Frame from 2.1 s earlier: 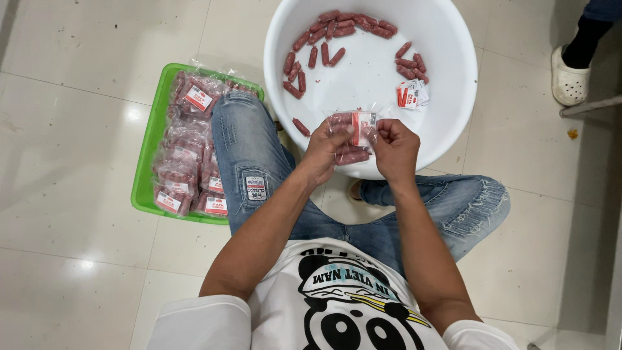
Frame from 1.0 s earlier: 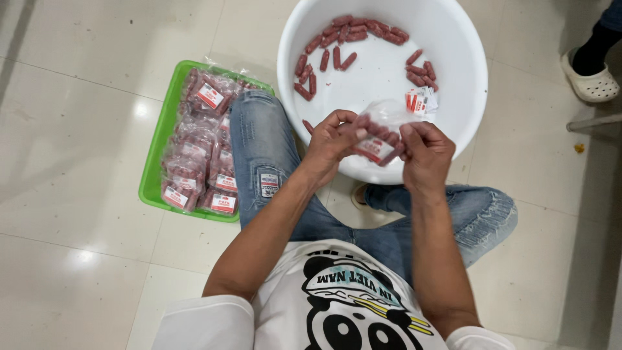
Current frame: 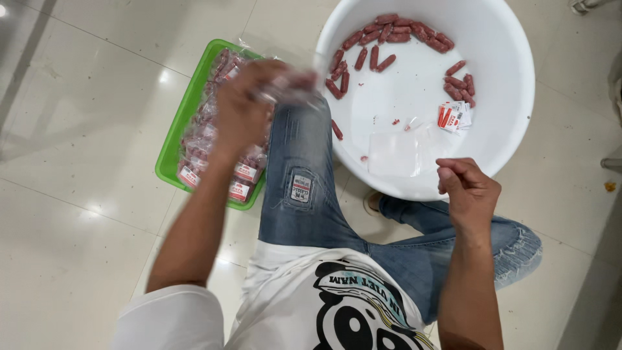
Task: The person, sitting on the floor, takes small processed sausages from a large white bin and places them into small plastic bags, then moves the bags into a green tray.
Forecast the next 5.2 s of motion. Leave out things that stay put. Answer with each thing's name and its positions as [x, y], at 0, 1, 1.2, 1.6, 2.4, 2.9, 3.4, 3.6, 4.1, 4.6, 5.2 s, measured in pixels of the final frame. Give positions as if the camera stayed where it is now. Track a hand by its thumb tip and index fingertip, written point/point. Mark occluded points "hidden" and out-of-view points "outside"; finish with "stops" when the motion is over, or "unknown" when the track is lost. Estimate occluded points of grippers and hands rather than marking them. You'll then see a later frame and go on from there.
clear bag of sausages with label: [290, 86] [228, 89] stops
small clear plastic bag: hidden hidden [392, 155] [432, 130] [418, 117] [428, 129] [437, 97] [454, 91] [445, 121] [444, 111] [435, 103]
left hand: [286, 91]/[294, 83] [390, 13]/[395, 2] [405, 78]/[405, 74] [441, 136]/[425, 114] [412, 95]/[415, 98] [430, 112]/[430, 106] [429, 77]/[428, 78] [434, 76]/[425, 70] [453, 101]/[461, 93] [446, 77]/[448, 86] [442, 71]/[445, 78]
right hand: [442, 168]/[441, 161] [403, 144]/[421, 145] [396, 157]/[404, 154] [428, 139]/[438, 131] [430, 132]/[433, 128] [442, 114]/[444, 104] [456, 109]/[453, 110] [477, 106]/[478, 106] [471, 86]/[475, 76] [479, 92]/[467, 103] [454, 71]/[450, 89]

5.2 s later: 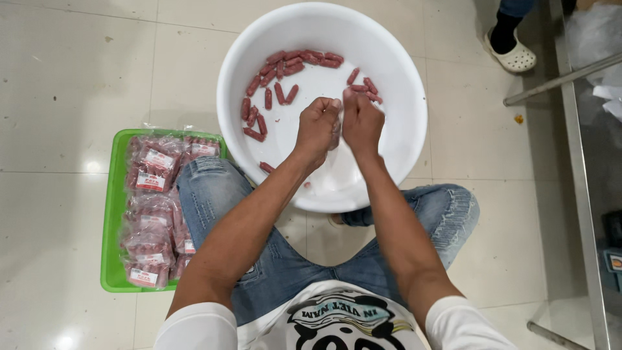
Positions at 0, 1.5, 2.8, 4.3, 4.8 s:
small clear plastic bag: [341, 131] [349, 163] [357, 135] [377, 135] [370, 133]
left hand: [334, 103]/[340, 108] [354, 138]/[349, 138] [353, 139]/[346, 137] [370, 144]/[357, 123] [355, 128]/[352, 117]
right hand: [343, 103]/[347, 116] [352, 150]/[350, 141] [361, 129]/[368, 125] [380, 117]/[391, 123] [362, 128]/[369, 131]

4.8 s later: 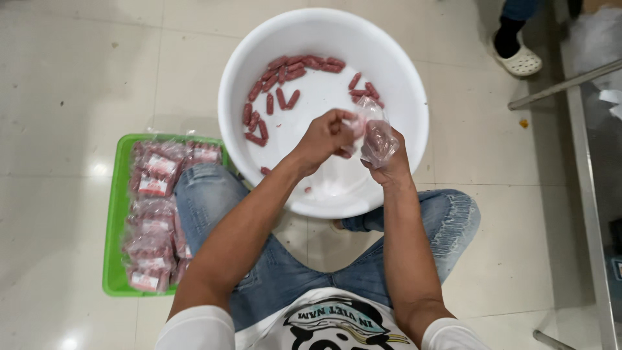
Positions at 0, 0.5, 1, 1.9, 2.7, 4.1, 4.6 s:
small clear plastic bag: [372, 134] [371, 127] [373, 112] [297, 73] [324, 103] [300, 84] [312, 101]
handful of small sausages: [361, 95] [361, 95] [359, 95] [357, 95] [357, 79] [303, 91] [313, 108]
left hand: [357, 129]/[354, 118] [359, 133]/[350, 128] [355, 135]/[352, 129] [277, 63]/[289, 62] [314, 85]/[328, 88] [282, 69]/[299, 71] [296, 82]/[313, 84]
right hand: [365, 128]/[371, 132] [373, 116]/[376, 118] [374, 107]/[379, 108] [360, 107]/[360, 91] [350, 94]/[349, 78] [377, 85]/[379, 73] [379, 85]/[378, 81]

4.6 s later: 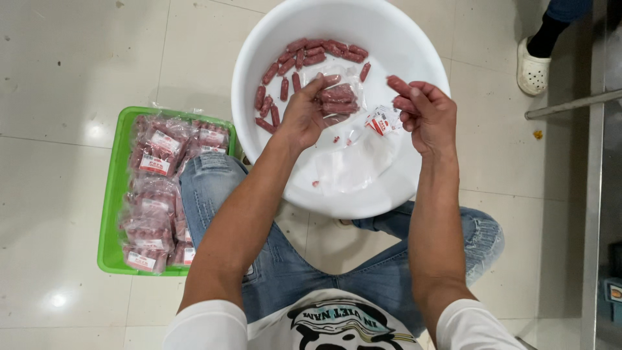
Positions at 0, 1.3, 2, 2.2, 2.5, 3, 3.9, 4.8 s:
small clear plastic bag: [336, 97] [316, 61] [328, 73] [337, 84] [335, 89] [315, 76] [309, 64] [357, 104]
red and white paper label: hidden hidden hidden hidden hidden hidden [395, 120] [409, 98]
handful of small sausages: [337, 105] [322, 75] [334, 90] [342, 100] [337, 107] [321, 96] [313, 79] [356, 123]
small red sausage: [401, 87] [309, 46] [322, 51] [330, 60] [332, 65] [305, 58] hidden [353, 79]
small red sausage: hidden [388, 77] [376, 68] [372, 67] [363, 82] [319, 68] hidden [353, 93]
left hand: [321, 75]/[338, 79] [318, 52]/[317, 50] [315, 51]/[318, 57] [325, 52]/[329, 62] [328, 58]/[337, 66] [316, 54]/[312, 60] [292, 49]/[297, 43] [338, 73]/[365, 78]
right hand: [410, 88]/[410, 83] [384, 73]/[383, 74] [388, 69]/[394, 57] [384, 72]/[395, 66] [373, 81]/[381, 73] [344, 50]/[334, 67] [401, 127]/[397, 123] [409, 99]/[410, 114]

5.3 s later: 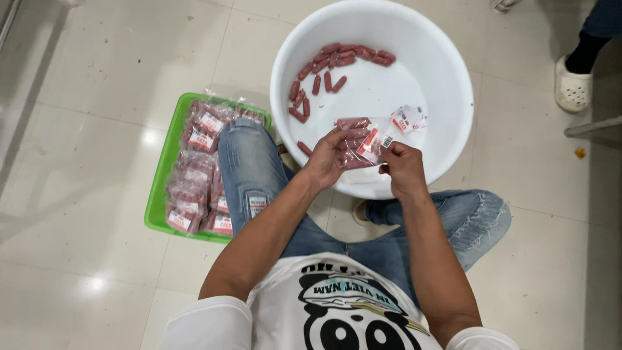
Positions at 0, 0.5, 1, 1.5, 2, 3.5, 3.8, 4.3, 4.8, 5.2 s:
small clear plastic bag: [360, 142] [354, 167] [334, 146] [319, 151] [185, 157] [213, 218] stops
small clear plastic bag: hidden hidden hidden hidden hidden [387, 145] [397, 139] [374, 146] [378, 146] [378, 159]
red and white paper label: [374, 145] [361, 164] [326, 143] [320, 159] hidden hidden hidden hidden hidden hidden
handful of small sausages: [356, 159] [354, 183] [343, 162] hidden hidden hidden hidden hidden hidden hidden
left hand: [349, 126]/[355, 127] [358, 159]/[355, 154] [332, 137]/[329, 133] [318, 142]/[320, 145] [197, 156]/[197, 160] [365, 117]/[356, 104] [385, 131]/[388, 128] [371, 156]/[367, 153] [367, 136]/[364, 133] [370, 129]/[373, 132]
right hand: [379, 146]/[384, 156] [367, 163]/[374, 156] [394, 155]/[390, 155] [348, 148]/[349, 138] [351, 127]/[349, 124] [397, 145]/[403, 145] [399, 141]/[403, 134] [387, 137]/[398, 127] [400, 129]/[397, 128] [396, 130]/[390, 141]

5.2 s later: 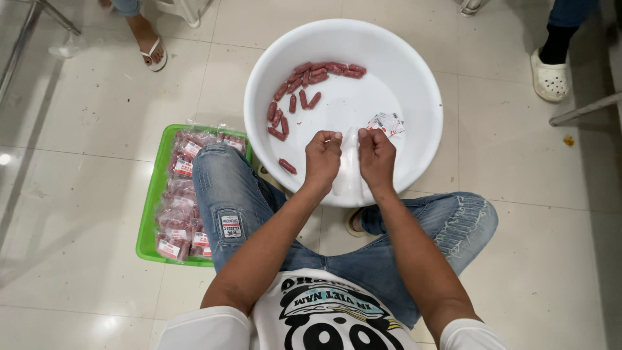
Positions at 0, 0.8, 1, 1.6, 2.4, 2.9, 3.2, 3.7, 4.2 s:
small clear plastic bag: [349, 163] [331, 168] [331, 174] [336, 169] [340, 167] [335, 164] [350, 150] [354, 147] [384, 142]
left hand: [336, 136]/[340, 138] [321, 140]/[317, 150] [327, 128]/[322, 138] [337, 148]/[336, 149] [335, 159]/[335, 161] [318, 155]/[312, 150] [341, 157]/[337, 151] [328, 141]/[327, 136] [352, 141]/[335, 121]
right hand: [361, 134]/[358, 145] [345, 153]/[345, 132] [351, 154]/[348, 134] [343, 161]/[339, 154] [332, 173]/[337, 169] [343, 157]/[342, 161] [350, 148]/[358, 148] [375, 148]/[379, 157] [362, 139]/[375, 130]

